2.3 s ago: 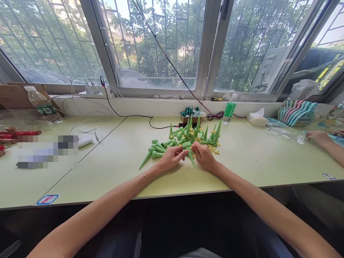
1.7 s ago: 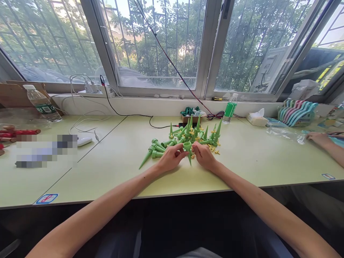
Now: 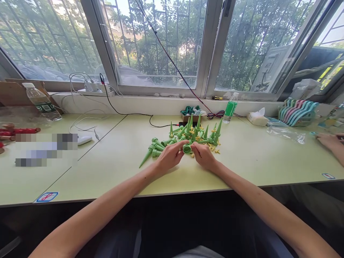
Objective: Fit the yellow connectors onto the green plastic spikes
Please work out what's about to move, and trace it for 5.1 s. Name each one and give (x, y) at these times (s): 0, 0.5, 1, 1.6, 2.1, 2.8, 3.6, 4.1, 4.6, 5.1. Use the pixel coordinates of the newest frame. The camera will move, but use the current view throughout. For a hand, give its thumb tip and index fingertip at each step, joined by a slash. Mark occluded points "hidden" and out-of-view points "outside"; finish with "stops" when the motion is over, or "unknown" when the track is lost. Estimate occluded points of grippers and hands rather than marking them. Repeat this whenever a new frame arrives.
left hand: (181, 151)/(188, 144) (185, 143)/(181, 159) (187, 147)/(182, 156) (187, 151)/(183, 155) (185, 142)/(183, 145) (187, 144)/(185, 156) (190, 153)/(185, 147) (190, 152)/(186, 145) stops

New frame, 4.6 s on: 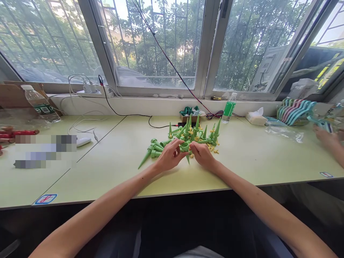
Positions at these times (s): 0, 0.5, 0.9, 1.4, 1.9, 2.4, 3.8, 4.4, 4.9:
left hand: (188, 152)/(186, 145) (188, 153)/(186, 145) (187, 153)/(187, 145) (183, 153)/(188, 146) (185, 155)/(189, 145) (186, 151)/(189, 145) (185, 142)/(184, 146) (186, 145)/(185, 146) (186, 147)/(185, 146)

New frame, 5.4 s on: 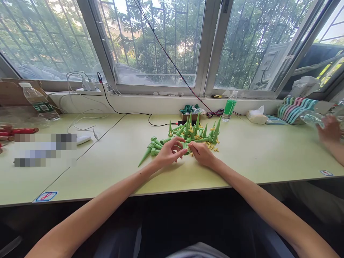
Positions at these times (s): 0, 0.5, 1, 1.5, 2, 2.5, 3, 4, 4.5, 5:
green plastic spike: (185, 148) (186, 144) (186, 145) (185, 145) (184, 147) (185, 149) (185, 150) (187, 153) stops
left hand: (188, 151)/(186, 143) (188, 152)/(184, 138) (187, 152)/(186, 140) (187, 149)/(185, 144) (183, 140)/(183, 145) (186, 142)/(186, 148) (187, 144)/(186, 148) (192, 150)/(187, 147) (191, 153)/(187, 145) (191, 155)/(187, 145)

